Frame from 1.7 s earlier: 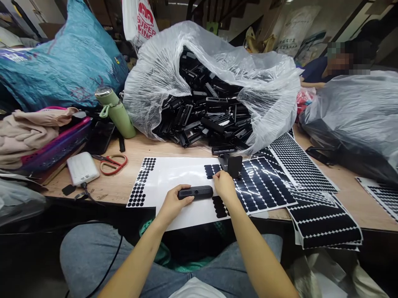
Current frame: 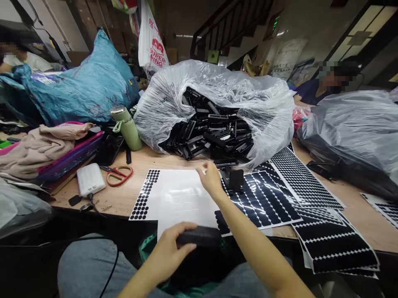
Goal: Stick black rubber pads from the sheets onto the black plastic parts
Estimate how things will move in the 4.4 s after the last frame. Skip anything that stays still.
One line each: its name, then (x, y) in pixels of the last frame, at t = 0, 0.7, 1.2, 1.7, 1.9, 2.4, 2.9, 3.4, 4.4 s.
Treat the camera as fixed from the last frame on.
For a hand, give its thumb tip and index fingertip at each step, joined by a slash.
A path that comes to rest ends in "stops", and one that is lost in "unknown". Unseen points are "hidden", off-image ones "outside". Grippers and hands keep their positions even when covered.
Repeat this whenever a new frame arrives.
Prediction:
black plastic part: hidden hidden hidden (193, 199) (190, 204) (183, 205) (188, 203) (188, 205) (192, 204)
right hand: (198, 170)/(200, 168) (261, 183)/(273, 171) unknown

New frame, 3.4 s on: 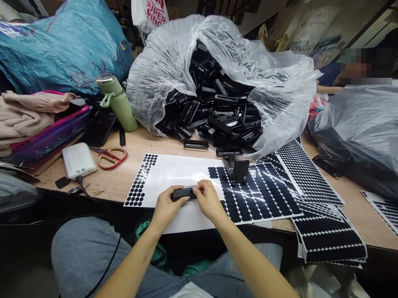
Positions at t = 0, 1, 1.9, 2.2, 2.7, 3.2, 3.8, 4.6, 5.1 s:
black plastic part: (196, 145) (196, 145) (196, 145) (196, 145) (196, 145) (196, 145) (196, 145) (169, 187) (177, 191)
left hand: (188, 196)/(185, 187) (189, 197)/(186, 187) (190, 197)/(187, 188) (190, 197)/(186, 188) (190, 196)/(186, 188) (190, 196)/(185, 186) (190, 197)/(185, 187) (164, 189)/(155, 175) (179, 194)/(174, 184)
right hand: (196, 188)/(195, 191) (217, 176)/(219, 175) (208, 189)/(209, 193) (208, 189)/(208, 193) (210, 187)/(210, 186) (198, 196)/(193, 192) (207, 203)/(209, 189) (172, 173)/(170, 172) unknown

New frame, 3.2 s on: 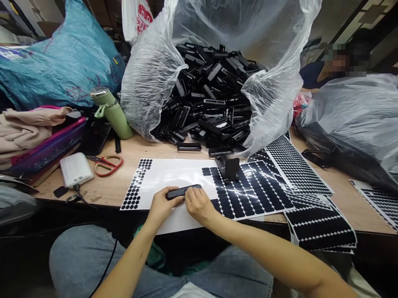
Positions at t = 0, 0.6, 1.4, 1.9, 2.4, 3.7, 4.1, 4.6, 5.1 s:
black plastic part: (189, 147) (189, 147) (164, 191) (172, 194) (177, 192) (188, 193) stops
left hand: (182, 197)/(179, 188) (182, 197)/(178, 188) (157, 191)/(149, 179) (171, 194)/(167, 186) (171, 199)/(168, 189) (186, 197)/(183, 189) stops
right hand: (190, 195)/(186, 192) (200, 202)/(200, 188) (164, 176)/(163, 175) unknown

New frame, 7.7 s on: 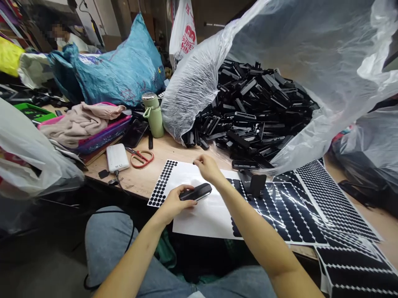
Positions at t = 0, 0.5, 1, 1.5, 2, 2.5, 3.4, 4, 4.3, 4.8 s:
black plastic part: (196, 193) (202, 198) (202, 199) (207, 199) (210, 200) (206, 200) (207, 202) (215, 239) hidden hidden
left hand: (198, 201)/(196, 189) (206, 205)/(204, 194) (207, 205)/(205, 194) (207, 205)/(204, 194) (208, 208)/(207, 196) (208, 207)/(207, 196) (208, 208)/(208, 197) (205, 257)/(216, 229) (195, 203)/(194, 185) (196, 159)/(197, 154)
right hand: (195, 163)/(194, 166) (211, 194)/(211, 197) (211, 195)/(211, 198) (226, 182)/(228, 181) (232, 182)/(234, 181) (216, 200)/(215, 203) (210, 201)/(208, 205) (249, 154)/(259, 152) (238, 134)/(250, 133) (218, 143)/(225, 134)

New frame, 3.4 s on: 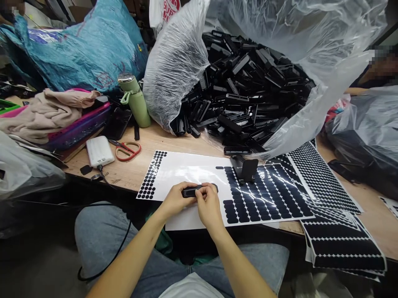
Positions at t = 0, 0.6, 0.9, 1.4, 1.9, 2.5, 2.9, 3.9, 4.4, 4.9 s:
black plastic part: (197, 191) (203, 228) hidden hidden hidden hidden hidden hidden hidden hidden
black plastic part: hidden hidden hidden (187, 153) (165, 157) (171, 157) (193, 176) (200, 191) (200, 188) (196, 194)
black plastic part: hidden hidden hidden (202, 133) (203, 154) stops
round black rubber pad: hidden hidden hidden hidden hidden (171, 189) (208, 183) hidden hidden hidden
oblong black rubber pad: (220, 167) (220, 167) (220, 167) (220, 167) (220, 167) (220, 167) (220, 167) (219, 168) (215, 170) (195, 191)
left hand: (197, 198)/(198, 187) (192, 247)/(204, 218) (183, 194)/(182, 176) (185, 148)/(186, 143) (166, 150)/(173, 149) (162, 159)/(175, 153) (193, 168)/(194, 175) (201, 185)/(202, 189) (198, 199)/(200, 183) (198, 202)/(204, 189)
right hand: (199, 190)/(197, 194) (240, 140)/(250, 137) (229, 118)/(242, 117) (207, 130)/(214, 120) (152, 187)/(154, 186) (173, 187)/(173, 191) (211, 183)/(210, 186) (221, 169)/(224, 167) (220, 171)/(219, 174) (201, 193)/(201, 197)

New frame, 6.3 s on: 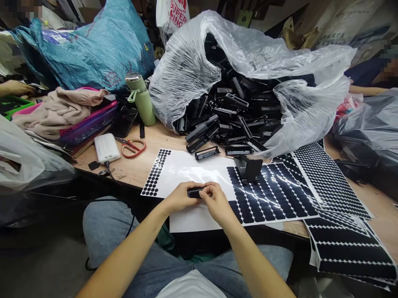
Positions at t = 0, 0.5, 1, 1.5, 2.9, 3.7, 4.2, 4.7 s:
black plastic part: hidden hidden hidden (142, 155) (198, 189) (201, 190) (203, 196) (203, 198)
oblong black rubber pad: hidden hidden hidden hidden hidden (222, 179) (203, 193) (203, 196)
left hand: (200, 200)/(206, 187) (203, 199)/(207, 187) (204, 178)/(207, 168) (132, 154)/(133, 155) (188, 182)/(192, 181) (192, 184)/(195, 182) (198, 186)/(205, 185) (199, 189)/(205, 189)
right hand: (202, 191)/(202, 196) (202, 191)/(201, 196) (217, 173)/(220, 173) (168, 154)/(169, 152) (230, 167)/(232, 166) (230, 177)/(228, 180) (211, 195)/(211, 200) (211, 197)/(212, 203)

